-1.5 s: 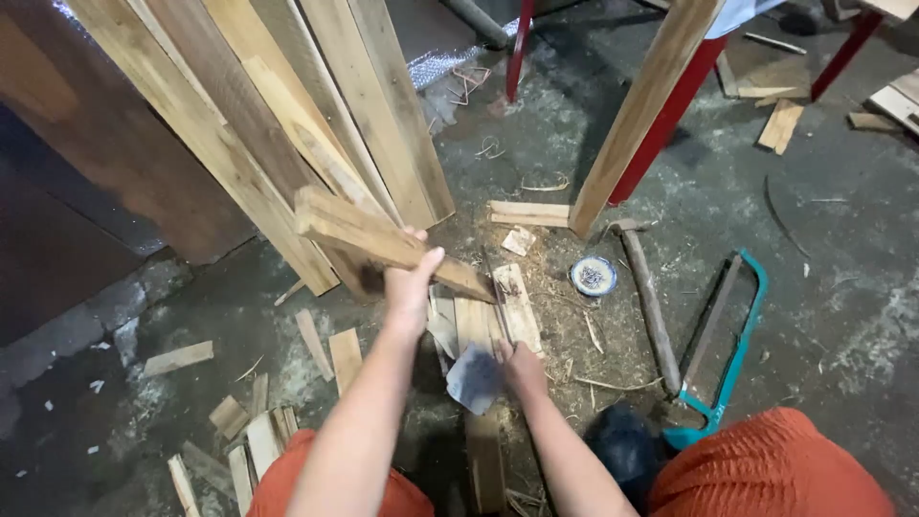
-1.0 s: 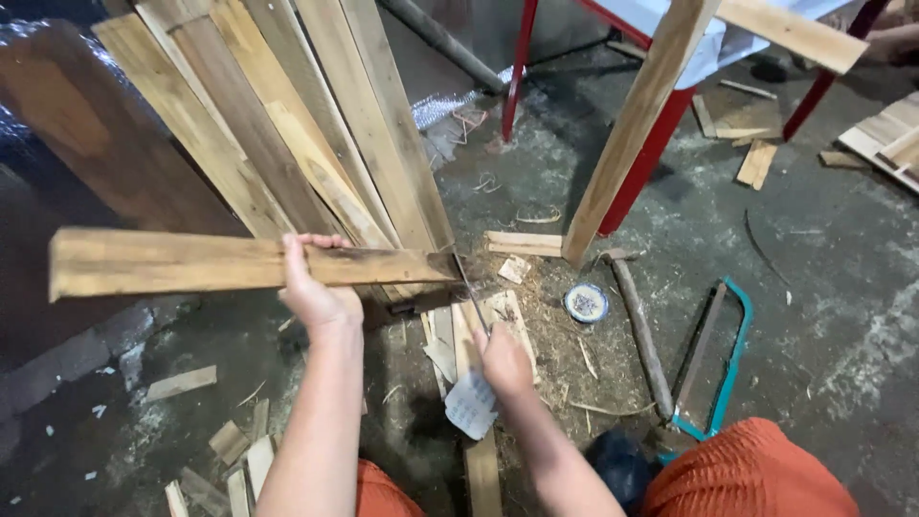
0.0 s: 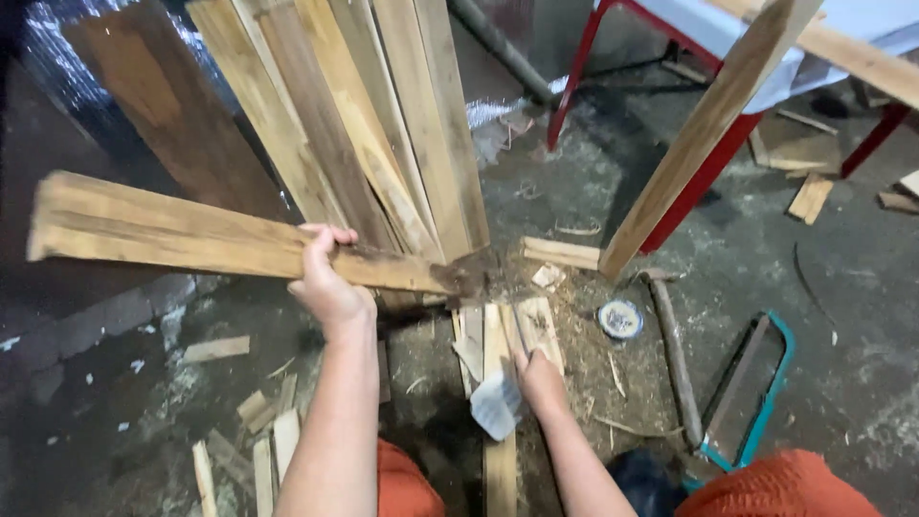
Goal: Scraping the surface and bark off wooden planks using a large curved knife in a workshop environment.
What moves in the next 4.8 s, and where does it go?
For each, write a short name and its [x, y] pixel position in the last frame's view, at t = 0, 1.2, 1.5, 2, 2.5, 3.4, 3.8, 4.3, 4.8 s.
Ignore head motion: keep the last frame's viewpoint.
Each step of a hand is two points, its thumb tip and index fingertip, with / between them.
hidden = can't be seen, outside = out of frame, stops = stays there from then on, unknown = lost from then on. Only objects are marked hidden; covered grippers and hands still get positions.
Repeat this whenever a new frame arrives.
wooden plank with a dark end: [247, 246] [238, 262] [219, 269] [216, 263] [214, 259] [260, 256] [297, 259] [214, 197] [166, 249]
large curved knife: [517, 330] [500, 336] [521, 295] [504, 337] [499, 342] [501, 323] [528, 311] [497, 300] [433, 318]
left hand: [325, 236]/[319, 237] [283, 241]/[278, 243] [249, 247]/[247, 251] [270, 243]/[267, 248] [275, 244]/[262, 248] [296, 242]/[287, 254] [293, 234]/[296, 233] [409, 244]/[409, 236] [346, 245]/[343, 238]
right hand: [512, 350]/[527, 361] [477, 342]/[496, 350] [513, 325]/[524, 337] [493, 359]/[511, 372] [487, 356]/[503, 369] [483, 331]/[519, 307] [512, 322]/[505, 325] [491, 327]/[486, 325] [449, 364]/[457, 358]

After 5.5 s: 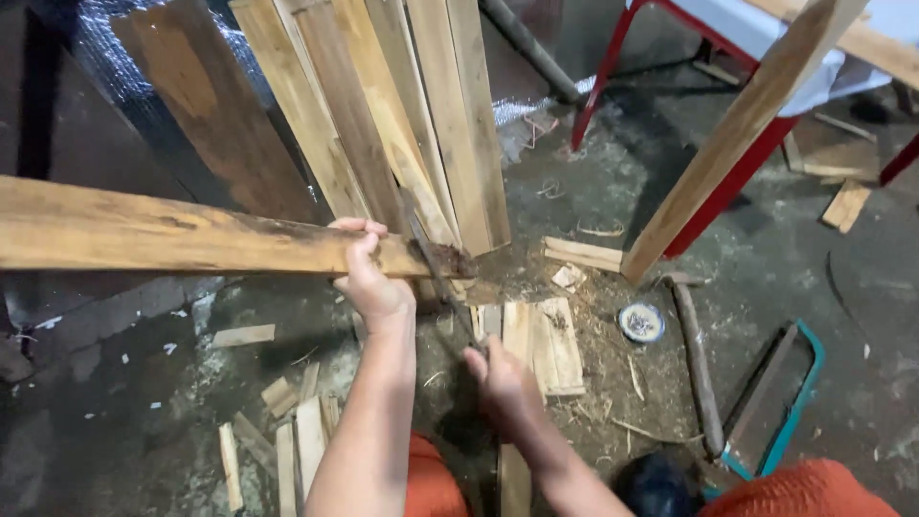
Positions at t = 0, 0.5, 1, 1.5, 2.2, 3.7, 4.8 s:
wooden plank with a dark end: [237, 243] [229, 241] [233, 245] [227, 217] [230, 219] [209, 213] [210, 234]
large curved knife: [451, 304] [458, 302] [466, 302] [463, 309] [456, 314] [464, 321] [464, 316]
left hand: [368, 241]/[364, 234] [367, 244]/[361, 236] [360, 239]/[350, 233] [383, 244]/[376, 233] [379, 243]/[373, 234] [369, 248]/[362, 237] [351, 252]/[349, 246]
right hand: [468, 353]/[478, 366] [470, 355]/[484, 366] [479, 344]/[489, 347] [477, 353]/[494, 364] [468, 356]/[480, 345] [472, 357]/[488, 367] [467, 352]/[481, 353]

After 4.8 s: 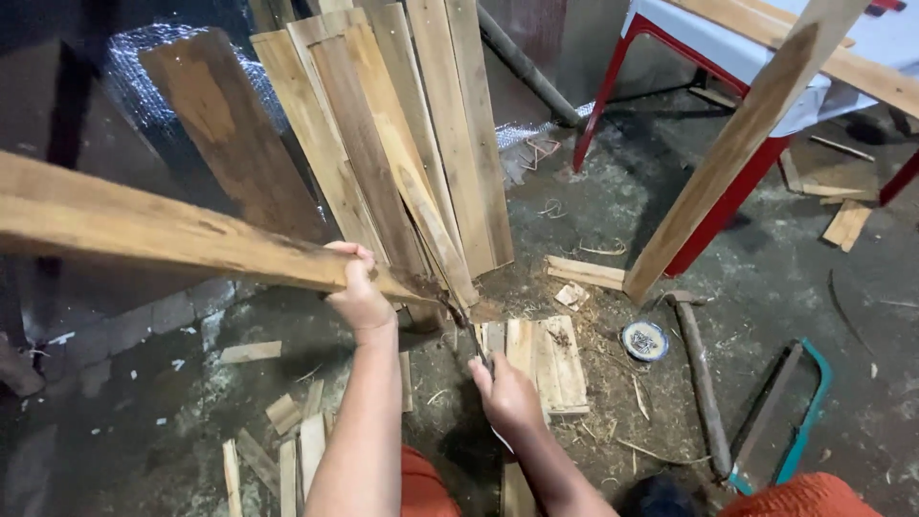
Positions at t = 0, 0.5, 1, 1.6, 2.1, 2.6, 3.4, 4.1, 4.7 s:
wooden plank with a dark end: [230, 244] [232, 250] [235, 256] [222, 268] [217, 263] [204, 255] [222, 249] [280, 214] [273, 213]
large curved knife: [470, 327] [461, 324] [474, 343] [462, 333] [464, 331] [469, 329] [448, 332] [517, 303] [530, 295]
left hand: [362, 263]/[360, 257] [363, 263]/[359, 256] [361, 266]/[358, 257] [338, 266]/[333, 257] [337, 265]/[332, 253] [334, 263]/[332, 252] [351, 258]/[338, 248] [433, 275]/[423, 261] [424, 272]/[419, 257]
right hand: [473, 363]/[486, 364] [469, 363]/[481, 371] [479, 373]/[490, 353] [474, 376]/[485, 392] [476, 376]/[483, 356] [480, 369]/[488, 389] [452, 370]/[472, 362] [494, 324]/[502, 305] [501, 318]/[501, 325]

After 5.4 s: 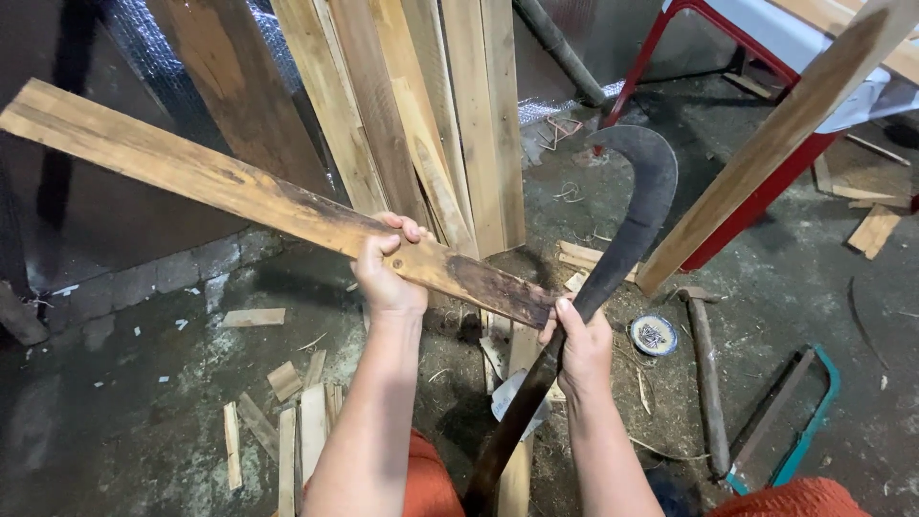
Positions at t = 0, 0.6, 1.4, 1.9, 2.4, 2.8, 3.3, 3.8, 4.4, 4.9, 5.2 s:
wooden plank with a dark end: [287, 208] [317, 217] [273, 203] [298, 176] [319, 172] [306, 182] [297, 181] [330, 172] [306, 180] [310, 172] [347, 173]
large curved knife: [599, 287] [616, 291] [609, 291] [573, 291] [556, 294] [604, 294] [584, 294] [555, 298] [616, 293] [561, 298] [557, 291]
left hand: [394, 241]/[392, 226] [387, 235]/[389, 222] [371, 238]/[373, 222] [426, 244]/[428, 227] [445, 251]/[445, 235] [433, 245]/[435, 228] [413, 241]/[416, 227] [441, 248]/[444, 234] [432, 241]/[435, 224] [434, 241]/[435, 227] [455, 248]/[456, 234]
right hand: [561, 304]/[563, 303] [568, 306]/[560, 309] [557, 321]/[565, 306] [526, 319]/[538, 311] [527, 321]/[529, 323] [568, 314]/[558, 324] [537, 322]/[544, 313] [525, 326]/[531, 320] [575, 319]/[577, 324] [524, 322]/[533, 308] [524, 322]/[526, 317]

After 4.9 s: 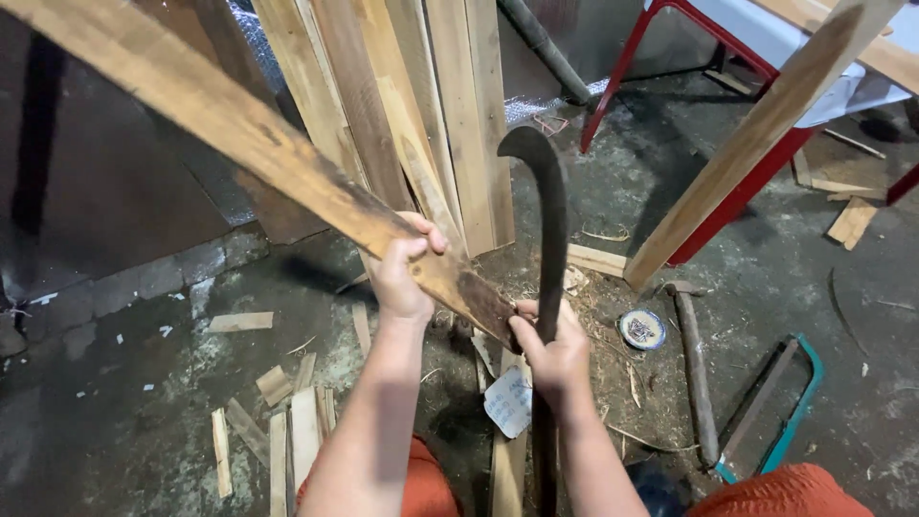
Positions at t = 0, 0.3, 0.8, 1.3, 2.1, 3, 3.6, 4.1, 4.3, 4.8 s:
wooden plank with a dark end: [294, 172] [332, 173] [301, 179] [328, 179] [302, 180] [161, 178] [316, 169] [319, 176] [360, 164] [371, 185]
large curved knife: [550, 294] [546, 288] [609, 287] [549, 297] [622, 292] [493, 317] [538, 279] [558, 279] [567, 279] [595, 278]
left hand: [422, 241]/[423, 227] [443, 247]/[444, 233] [422, 244]/[426, 229] [437, 248]/[439, 234] [416, 244]/[418, 229] [389, 233]/[389, 228] [427, 214]/[430, 218] [423, 214]/[433, 225] [459, 221]/[466, 222] [471, 250]/[475, 220]
right hand: [514, 320]/[522, 305] [514, 319]/[516, 314] [571, 313]/[567, 322] [513, 324]/[520, 311] [575, 308]/[592, 311] [498, 349]/[500, 337] [542, 329]/[536, 329] unknown

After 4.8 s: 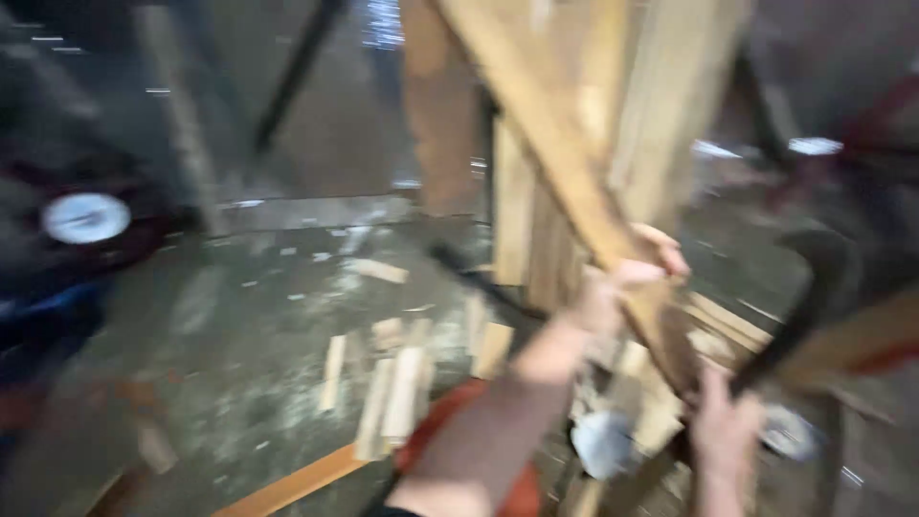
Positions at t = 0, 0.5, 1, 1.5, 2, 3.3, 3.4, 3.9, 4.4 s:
wooden plank with a dark end: [574, 187] [491, 152] [522, 157] [475, 170] [476, 174] [446, 202] [450, 199] [493, 218] [524, 251]
large curved knife: [768, 356] [795, 371] [742, 362] [697, 366] [671, 378] [703, 358] [706, 361] [708, 355] [696, 351]
left hand: [654, 276]/[667, 249] [593, 240]/[608, 229] [607, 251]/[624, 237] [572, 230]/[577, 216] [604, 263]/[607, 251] [506, 216]/[506, 220] [511, 214]/[514, 219] [531, 221]/[525, 232] [544, 236]/[537, 248]
right hand: [705, 366]/[690, 391] [721, 376]/[721, 366] [694, 369]/[694, 367] [667, 368]/[671, 368] [649, 385]/[654, 396] [686, 360]/[683, 347] [681, 362]/[678, 348] [649, 386]/[647, 368] [640, 377]/[631, 381]

